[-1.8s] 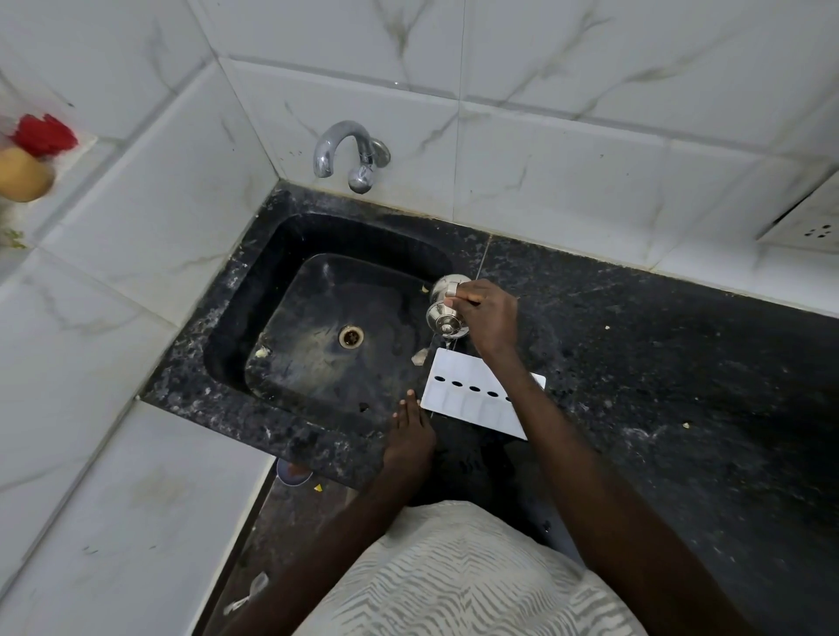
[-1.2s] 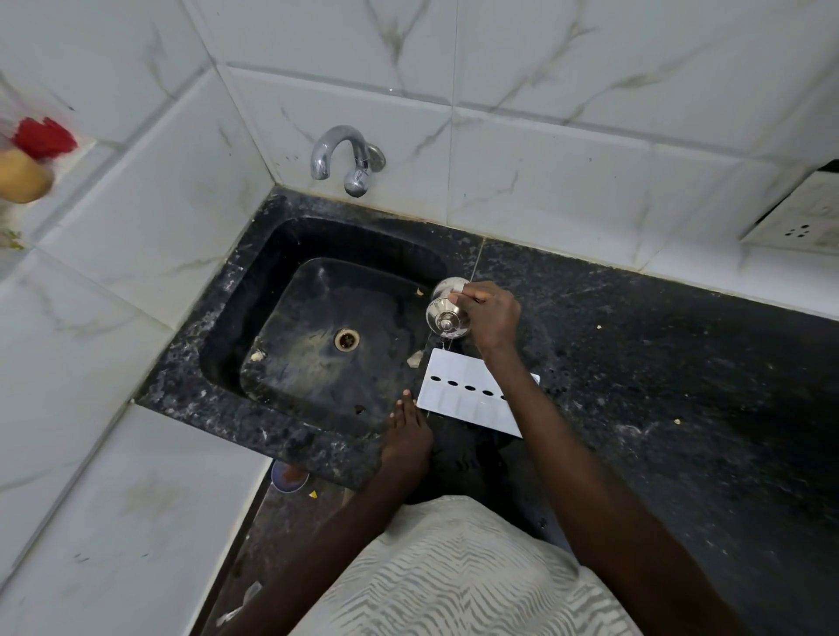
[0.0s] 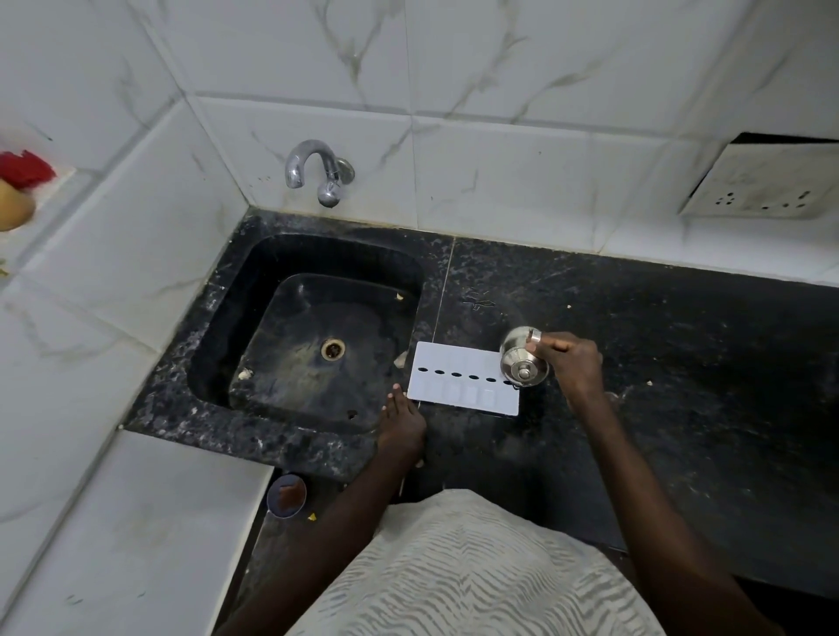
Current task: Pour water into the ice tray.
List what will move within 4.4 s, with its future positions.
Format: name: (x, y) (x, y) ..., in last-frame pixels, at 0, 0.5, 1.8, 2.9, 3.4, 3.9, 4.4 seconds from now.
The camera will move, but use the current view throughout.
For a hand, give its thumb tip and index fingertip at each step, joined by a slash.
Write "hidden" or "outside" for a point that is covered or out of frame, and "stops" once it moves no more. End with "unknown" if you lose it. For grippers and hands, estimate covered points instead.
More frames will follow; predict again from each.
small steel pot with lid and handle: (523, 357) (518, 358) (502, 348) (495, 346) (477, 345) (476, 342) (462, 338)
right hand: (529, 350)/(535, 341) (523, 359)/(525, 346) (507, 344)/(512, 335) (499, 337)/(505, 328) (481, 344)/(483, 334) (480, 340)/(482, 329) (467, 333)/(472, 326)

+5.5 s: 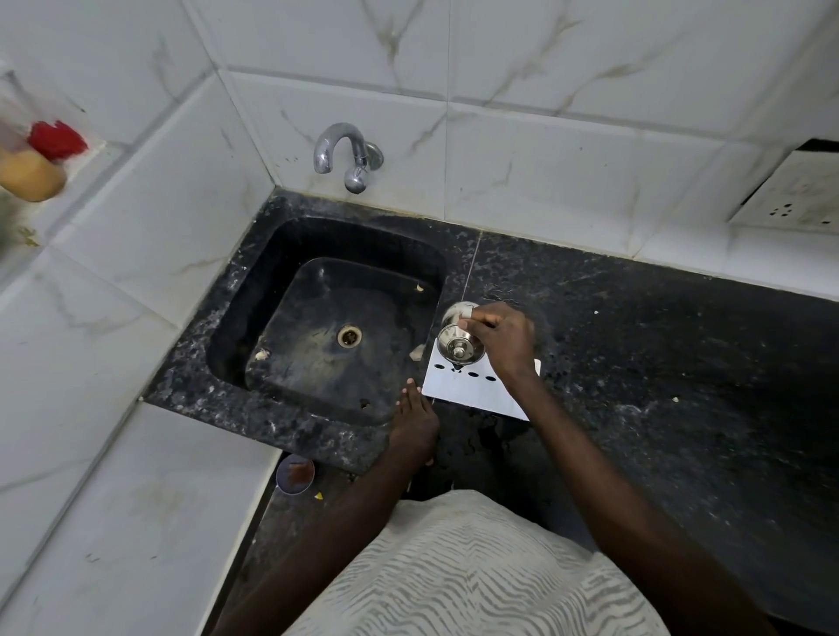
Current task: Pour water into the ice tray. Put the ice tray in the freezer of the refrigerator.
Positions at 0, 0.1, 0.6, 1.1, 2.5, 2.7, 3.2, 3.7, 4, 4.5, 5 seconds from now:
small steel pot with lid and handle: (460, 334) (460, 333) (459, 333) (445, 328) (504, 306) stops
white ice tray: (480, 378) (480, 378) (480, 378) (480, 378) (480, 378) (480, 378) (480, 378) (480, 378) (481, 377) (475, 396) (467, 407)
left hand: (425, 458)/(412, 388) (425, 460)/(412, 388) (425, 459)/(412, 389) (425, 460)/(412, 388) (422, 440)/(411, 389) (422, 439)/(410, 390) (423, 441)/(412, 389) (413, 414)/(413, 397) (436, 370)/(430, 362) (419, 387)/(420, 386) (400, 406)/(402, 398)
right hand: (463, 326)/(470, 322) (462, 326)/(468, 323) (461, 326)/(467, 322) (448, 319)/(454, 316) (519, 280)/(522, 291) (520, 280)/(525, 291) (528, 284)/(522, 297) (537, 396)/(541, 384) (526, 412)/(530, 395) (527, 429)/(527, 405) (527, 435)/(529, 413)

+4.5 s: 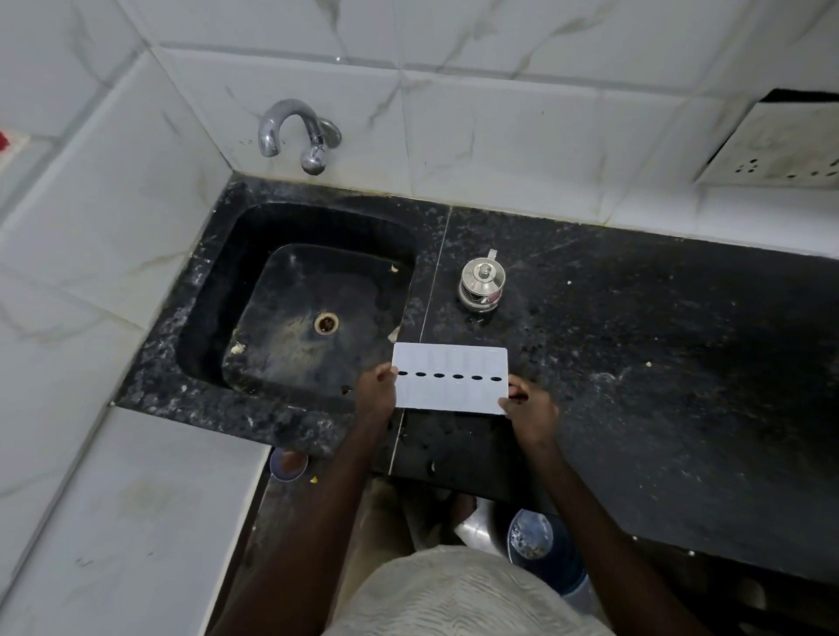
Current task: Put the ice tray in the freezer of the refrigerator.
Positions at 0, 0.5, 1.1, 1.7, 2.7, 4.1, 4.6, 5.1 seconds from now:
white ice tray: (450, 376) (440, 388) (327, 547) outside outside hidden hidden hidden
left hand: (393, 372)/(394, 371) (373, 393)/(375, 384) (233, 601)/(235, 574) outside outside unknown
right hand: (503, 405)/(502, 382) (501, 412)/(502, 390) (414, 529)/(405, 527) outside outside unknown

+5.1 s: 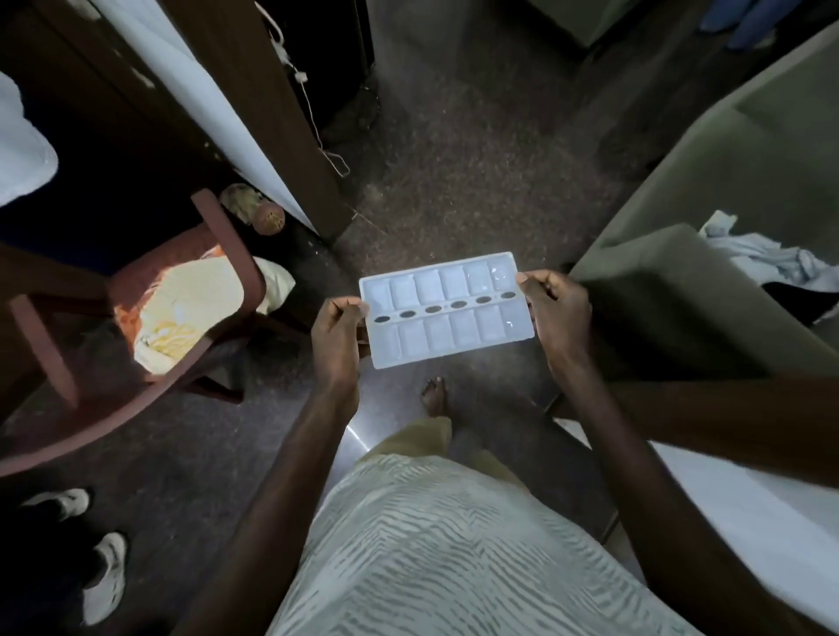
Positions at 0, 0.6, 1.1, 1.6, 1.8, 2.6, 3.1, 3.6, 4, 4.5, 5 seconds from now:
white ice tray: (446, 308) (483, 96) outside outside outside outside outside outside outside outside outside
left hand: (363, 309)/(367, 312) (409, 107)/(415, 103) outside outside outside outside outside outside outside outside outside
right hand: (522, 278)/(519, 284) (543, 61)/(538, 71) outside outside outside outside outside outside outside outside outside

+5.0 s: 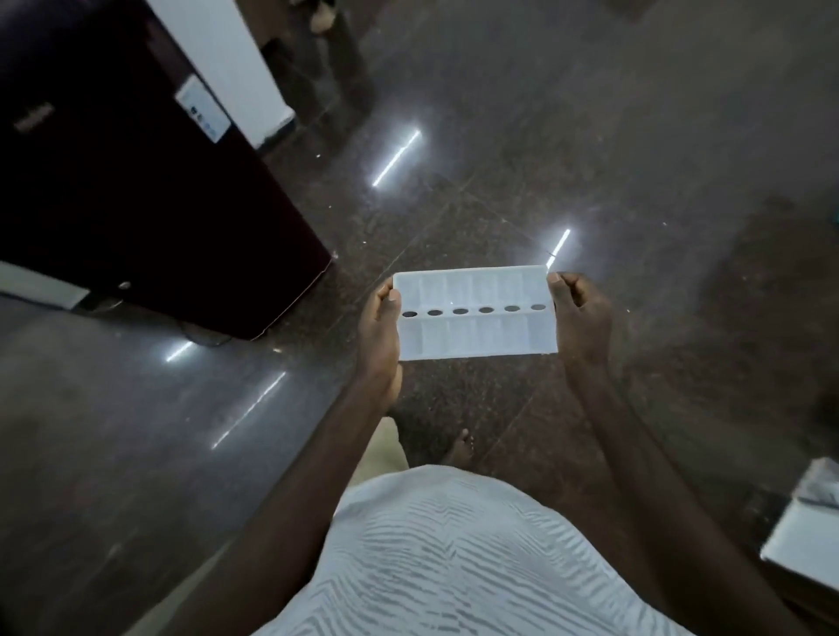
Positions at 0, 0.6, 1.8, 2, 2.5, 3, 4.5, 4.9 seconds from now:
white ice tray: (475, 312) (278, 330) (81, 299) (39, 299) outside outside (40, 357) (64, 323)
maroon refrigerator door: (151, 184) (151, 184) (151, 184) (151, 184) (165, 149) (178, 154) (258, 182) (291, 170)
left hand: (397, 294)/(401, 280) (220, 353)/(219, 341) (34, 356)/(40, 346) outside outside outside outside (12, 364)/(16, 351)
right hand: (556, 277)/(546, 287) (349, 264)/(347, 275) (107, 211)/(112, 214) (25, 193)/(31, 179) outside outside (113, 190)/(108, 138) (163, 174)/(165, 125)

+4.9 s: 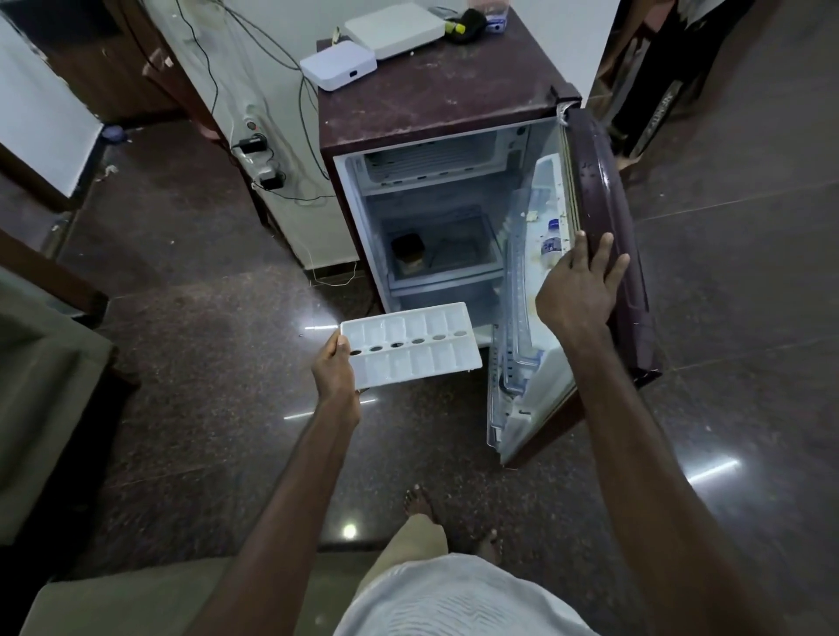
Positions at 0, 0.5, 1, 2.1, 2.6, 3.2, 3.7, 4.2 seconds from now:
white ice tray: (409, 344) (424, 302) (423, 238) hidden hidden (433, 160) stops
maroon refrigerator door: (570, 288) (598, 278) (598, 278) (598, 278) (598, 278) (598, 278) (598, 278) (581, 280)
left hand: (345, 341)/(349, 330) (363, 304)/(364, 296) (372, 241)/(375, 254) unknown
right hand: (557, 283)/(580, 249) (491, 278)/(489, 293) (482, 241)/(478, 232) unknown

